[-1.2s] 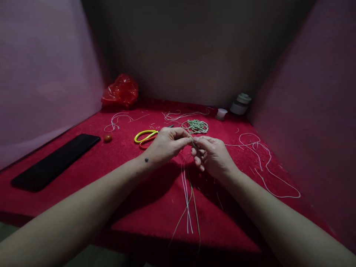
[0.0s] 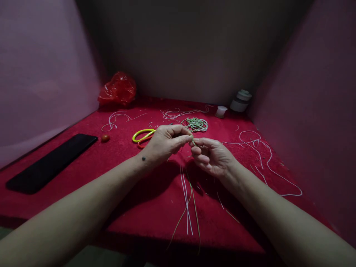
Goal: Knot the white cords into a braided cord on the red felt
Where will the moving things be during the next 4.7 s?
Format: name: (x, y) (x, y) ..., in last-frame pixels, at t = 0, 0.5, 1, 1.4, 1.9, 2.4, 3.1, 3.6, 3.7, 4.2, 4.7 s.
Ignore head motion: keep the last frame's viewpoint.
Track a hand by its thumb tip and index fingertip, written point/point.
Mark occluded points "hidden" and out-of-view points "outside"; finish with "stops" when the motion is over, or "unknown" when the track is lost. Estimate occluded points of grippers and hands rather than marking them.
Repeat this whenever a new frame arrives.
left hand: (193, 138)/(193, 140) (193, 137)/(191, 141) (192, 139)/(192, 141) (191, 143)/(190, 147) (188, 144)/(188, 149) (187, 143)/(188, 148) (186, 143)/(190, 145) (189, 144)/(187, 146) (191, 145)/(188, 149) (191, 146)/(188, 149) (195, 148)/(192, 150)
right hand: (195, 142)/(196, 144) (194, 141)/(194, 137) (192, 138)/(193, 142) (193, 138)/(193, 142) (192, 139)/(193, 143) (191, 139)/(195, 145) (193, 146)/(190, 143) (192, 143)/(193, 144) (192, 143)/(193, 144) (196, 139)/(198, 142) (200, 136)/(202, 139)

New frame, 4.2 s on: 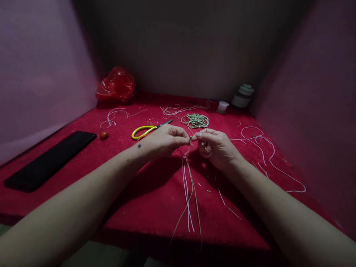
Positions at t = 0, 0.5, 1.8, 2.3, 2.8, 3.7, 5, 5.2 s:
bunch of white and tan cords: (186, 180) (186, 180) (186, 181) (187, 177) (193, 169) (183, 179) (178, 187) (176, 189)
left hand: (192, 142)/(189, 145) (196, 144)/(193, 146) (195, 141)/(191, 146) (189, 130)/(185, 133) (180, 117)/(174, 121) (183, 121)/(182, 126) (172, 114)/(167, 117) (173, 115)/(166, 117)
right hand: (197, 135)/(199, 138) (200, 132)/(203, 135) (200, 132)/(204, 135) (203, 130)/(207, 132) (190, 143)/(190, 144) (184, 135)/(184, 127) (180, 229)/(170, 237) (179, 243)/(167, 252)

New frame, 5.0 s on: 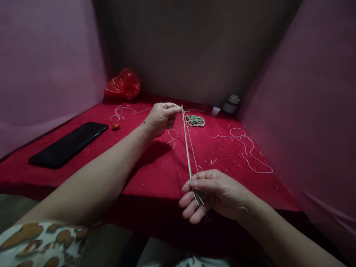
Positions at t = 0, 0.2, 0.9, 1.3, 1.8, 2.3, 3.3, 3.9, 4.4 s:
bunch of white and tan cords: (189, 159) (187, 160) (176, 160) (177, 159) (178, 160) (178, 164) (177, 169) stops
left hand: (184, 110)/(179, 112) (184, 111)/(179, 112) (191, 116)/(187, 120) (193, 122)/(190, 127) (192, 126)/(187, 131) (190, 130)/(186, 135) (184, 136)/(183, 136) (183, 139)/(181, 139) (185, 138)/(183, 139)
right hand: (192, 183)/(184, 190) (192, 190)/(183, 198) (206, 141)/(203, 137) (192, 120)/(193, 121) (193, 123)/(191, 127) (192, 129)/(189, 131) (190, 134)/(186, 135) (187, 136)/(185, 138) (182, 141)/(184, 137)

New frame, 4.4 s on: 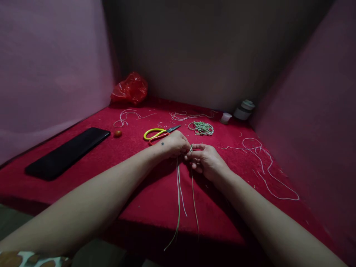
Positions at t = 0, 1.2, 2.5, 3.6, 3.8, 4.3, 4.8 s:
bunch of white and tan cords: (179, 188) (198, 200) (194, 191) stops
left hand: (191, 150)/(189, 152) (190, 153)/(185, 156) (188, 154)/(186, 161) stops
right hand: (187, 155)/(190, 149) (199, 252)/(199, 265) (194, 153)/(194, 158) (196, 152)/(195, 149) (196, 153)/(194, 149) (193, 155)/(192, 155) (194, 154)/(193, 158)

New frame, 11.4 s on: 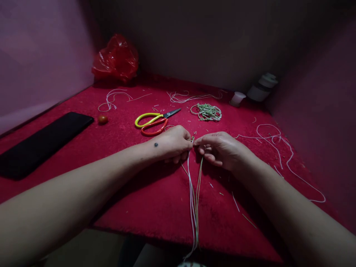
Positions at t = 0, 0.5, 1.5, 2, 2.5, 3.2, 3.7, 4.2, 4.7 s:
left hand: (193, 147)/(189, 156) (191, 148)/(187, 155) (186, 146)/(179, 149) (185, 145)/(180, 147) unknown
right hand: (197, 143)/(199, 146) (193, 143)/(201, 152) (195, 144)/(204, 153) (195, 145)/(203, 153) (196, 147)/(204, 154) (197, 145)/(200, 150) (194, 156)/(187, 148) (195, 143)/(192, 148) (195, 140)/(195, 149)

